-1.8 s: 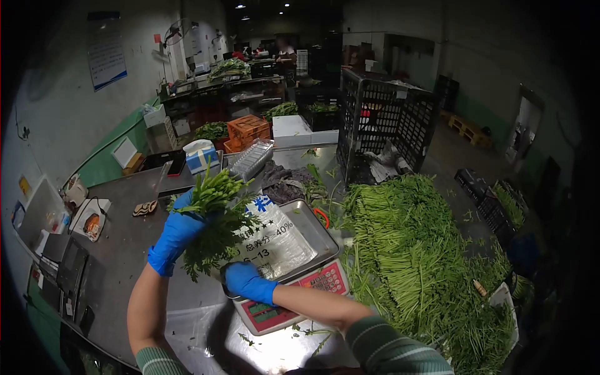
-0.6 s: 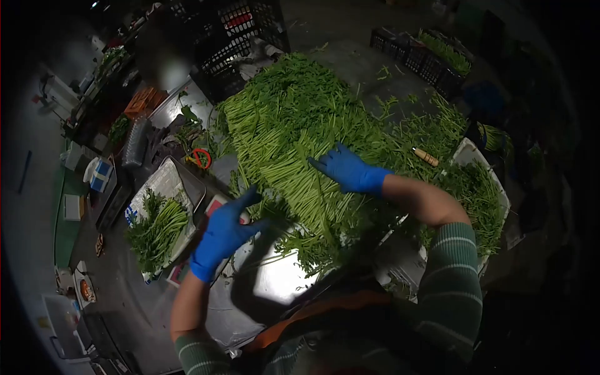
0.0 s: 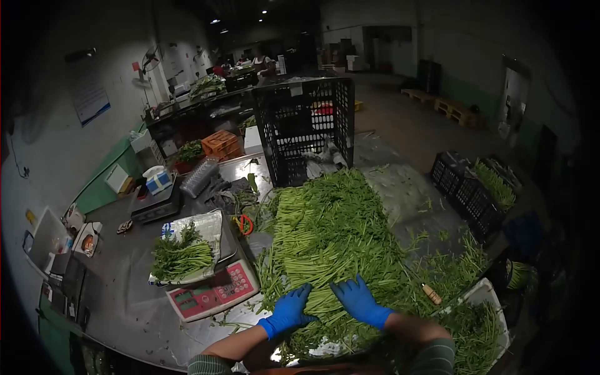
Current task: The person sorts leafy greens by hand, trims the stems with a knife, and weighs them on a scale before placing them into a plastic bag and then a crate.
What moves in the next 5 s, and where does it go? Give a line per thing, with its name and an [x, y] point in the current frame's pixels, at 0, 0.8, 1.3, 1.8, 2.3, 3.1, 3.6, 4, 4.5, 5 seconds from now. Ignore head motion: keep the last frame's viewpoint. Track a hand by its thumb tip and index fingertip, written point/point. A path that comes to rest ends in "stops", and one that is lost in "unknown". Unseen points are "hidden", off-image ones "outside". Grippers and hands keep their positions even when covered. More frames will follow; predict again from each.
large bunch of leafy greens: [328, 281] [339, 262] [361, 263] [359, 232] [323, 225] [316, 298] [287, 353] [310, 360] [393, 302] [494, 332]
wooden-handled knife: [425, 288] [425, 288] [425, 288] [425, 288] [425, 288] [425, 288] [425, 288] [425, 288] [462, 342] outside
left hand: [318, 319]/[310, 286] [320, 278]/[320, 260] [320, 289]/[325, 252] [318, 263]/[331, 245] [301, 261]/[307, 257] [252, 313]/[279, 287] [253, 348]/[294, 326] [285, 353]/[309, 335] [381, 310]/[379, 284] [495, 334]/[493, 326]
right hand: [345, 297]/[333, 284] [345, 279]/[345, 255] [325, 279]/[320, 273] [327, 267]/[328, 252] [336, 253]/[326, 251] [328, 323]/[304, 306] [295, 345]/[273, 347] [317, 372]/[306, 361] [439, 297]/[434, 291] outside

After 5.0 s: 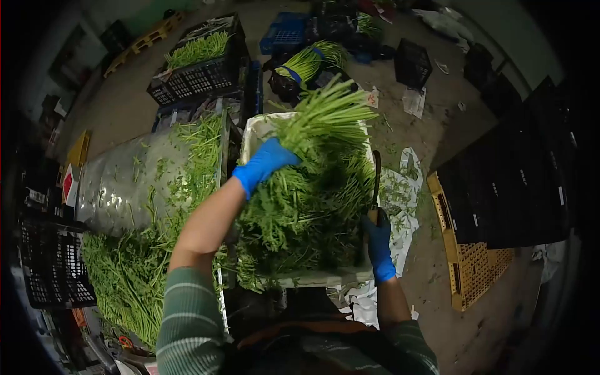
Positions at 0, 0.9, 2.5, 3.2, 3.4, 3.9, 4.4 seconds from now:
large bunch of leafy greens: [300, 155] [310, 170] [276, 211] [212, 266] [221, 268] [238, 237] [221, 262]
wooden-handled knife: [376, 192] hidden hidden [294, 287] stops
left hand: [299, 159]/[290, 153] [304, 182]/[299, 177] [159, 305]/[154, 282] [198, 287]/[191, 266] [185, 283]/[177, 262] [157, 285]/[150, 270] [185, 284]/[178, 271]
right hand: [364, 216]/[367, 206] [315, 180]/[323, 183] [307, 214]/[305, 205] [233, 277]/[221, 254] [236, 272]/[225, 246] [255, 239]/[254, 209] [247, 240]/[240, 225]

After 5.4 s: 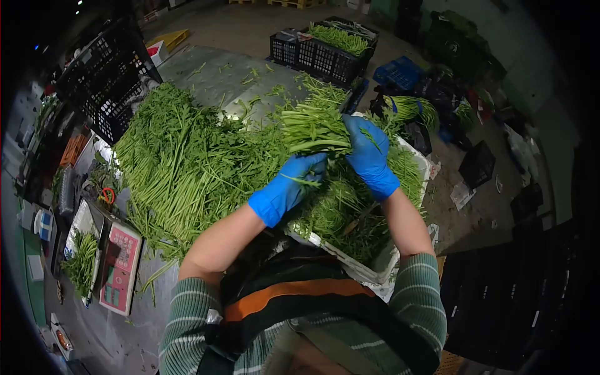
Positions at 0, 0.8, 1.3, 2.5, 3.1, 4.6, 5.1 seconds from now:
large bunch of leafy greens: [321, 136] [367, 116] [291, 150] [320, 168] [302, 152] [76, 308] [65, 297]
left hand: [323, 156]/[325, 152] [278, 175]/[273, 150] [302, 139]/[303, 134] [323, 183]/[308, 150] [309, 150]/[282, 102] [61, 303]/[61, 289] [49, 287]/[50, 274]
right hand: [356, 135]/[348, 116] [374, 128]/[379, 108] [304, 176]/[314, 131] [326, 117]/[334, 97] [285, 99]/[283, 81] [186, 249]/[184, 234] [85, 308]/[87, 299]

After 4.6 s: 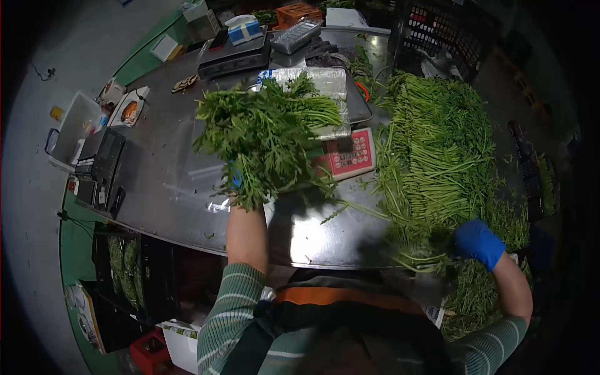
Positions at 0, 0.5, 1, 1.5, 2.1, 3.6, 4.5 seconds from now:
large bunch of leafy greens: [258, 142] [283, 126] [233, 60] [295, 103] [296, 99] [296, 106] [296, 106]
left hand: [239, 112]/[262, 105] [275, 89]/[291, 82] [245, 36]/[244, 29] [299, 84]/[289, 54] [294, 125]/[299, 85] [262, 114]/[260, 80] [450, 161]/[442, 152]
right hand: [450, 249]/[453, 236] [315, 177]/[309, 163] [502, 227]/[495, 221] [512, 281]/[518, 279] [313, 122]/[317, 118] [455, 171]/[455, 164] [466, 167]/[473, 155]

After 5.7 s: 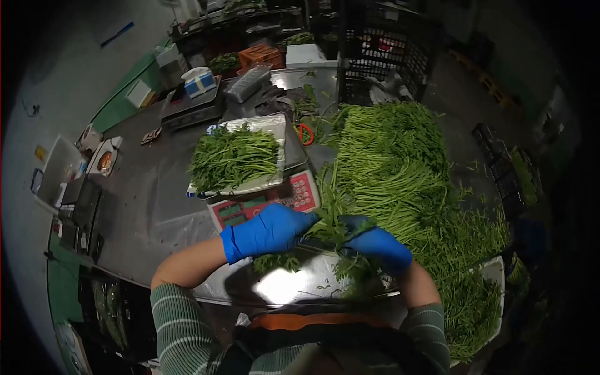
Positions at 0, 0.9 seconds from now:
small handful of leafy stalks: [328, 234] [173, 154]
left hand: [302, 238]/[322, 211] [200, 156]/[197, 154]
right hand: [329, 242]/[326, 236] [292, 238]/[289, 219]

